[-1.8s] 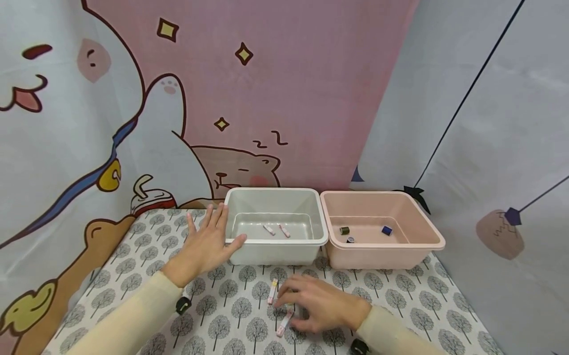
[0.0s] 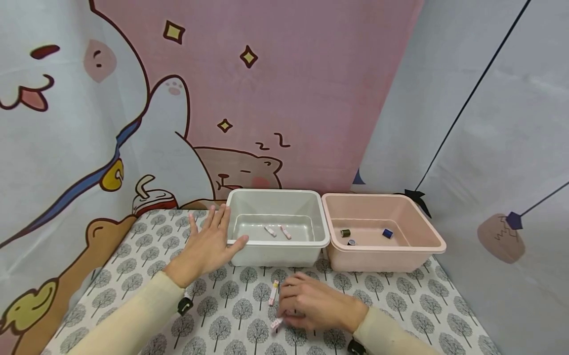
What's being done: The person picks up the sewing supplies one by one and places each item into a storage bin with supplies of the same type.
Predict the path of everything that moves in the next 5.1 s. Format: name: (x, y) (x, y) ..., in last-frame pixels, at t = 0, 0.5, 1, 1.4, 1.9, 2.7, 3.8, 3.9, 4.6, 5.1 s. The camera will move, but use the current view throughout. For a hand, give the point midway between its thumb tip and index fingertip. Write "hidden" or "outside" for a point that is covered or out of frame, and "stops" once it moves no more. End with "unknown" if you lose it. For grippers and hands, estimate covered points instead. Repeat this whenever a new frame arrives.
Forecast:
small pink and white tube with yellow end: (278, 321) (277, 306) (281, 283) (282, 274) (286, 259) (290, 233) (293, 203) (293, 202) (295, 192) (295, 230)
right hand: (287, 322) (287, 308) (290, 286) (293, 274) (296, 262) (300, 236) (302, 206) (302, 204) (303, 194) (302, 193)

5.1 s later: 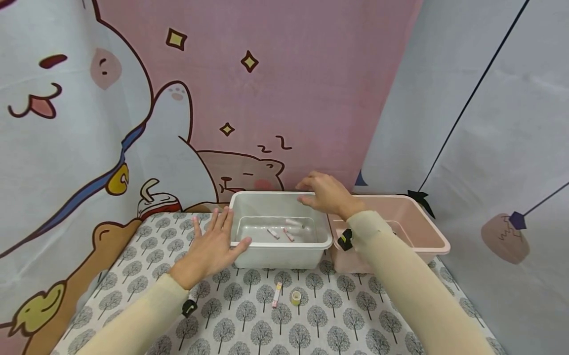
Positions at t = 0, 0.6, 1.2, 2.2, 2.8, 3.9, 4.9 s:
right hand: (304, 195) (303, 200) (306, 208) (302, 230) (299, 245) (298, 284) (298, 297)

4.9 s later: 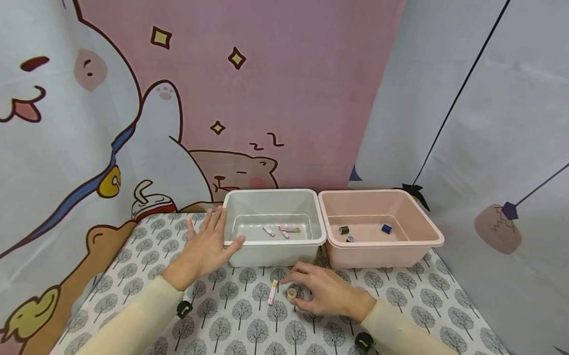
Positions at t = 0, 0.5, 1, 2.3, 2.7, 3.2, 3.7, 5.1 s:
yellow thread spool: (292, 295) (292, 295) (292, 295) (295, 287) (302, 275) (311, 258) (324, 234) (342, 198)
right hand: (292, 294) (293, 296) (294, 299) (298, 291) (305, 279) (315, 261) (330, 234) (348, 199)

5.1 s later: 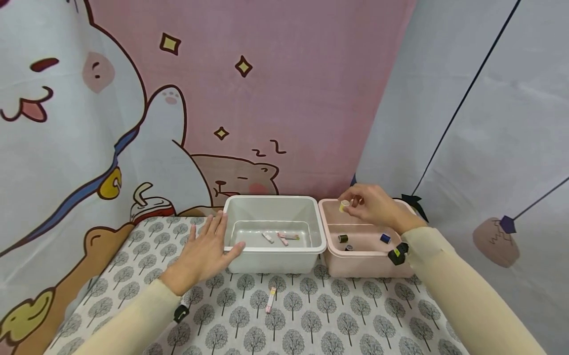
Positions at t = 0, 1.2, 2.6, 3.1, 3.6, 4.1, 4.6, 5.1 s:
right hand: (349, 207) (346, 207) (335, 222) (326, 243) (316, 267) (302, 288) (288, 297) (278, 304)

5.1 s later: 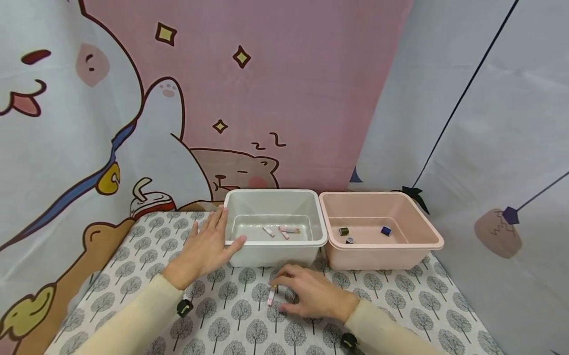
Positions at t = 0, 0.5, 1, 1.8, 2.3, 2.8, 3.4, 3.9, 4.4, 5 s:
small pink and white tube with yellow end: (272, 293) (271, 297) (271, 302) (269, 299) (268, 290) (267, 277) (266, 260) (264, 233) (258, 211) (256, 197)
right hand: (279, 297) (276, 299) (277, 302) (278, 302) (278, 294) (276, 280) (274, 262) (273, 236) (266, 213) (263, 199)

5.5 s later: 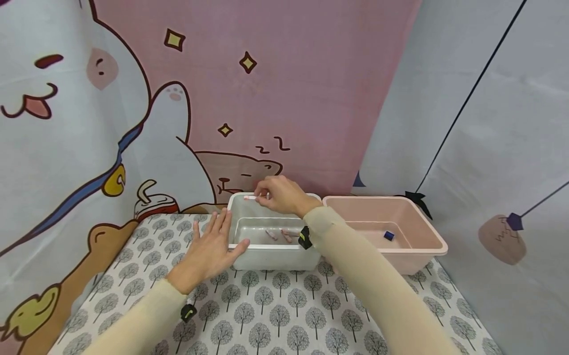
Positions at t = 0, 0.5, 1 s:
small pink and white tube with yellow end: (255, 197) (255, 235) (255, 235)
right hand: (262, 199) (263, 200) (271, 206)

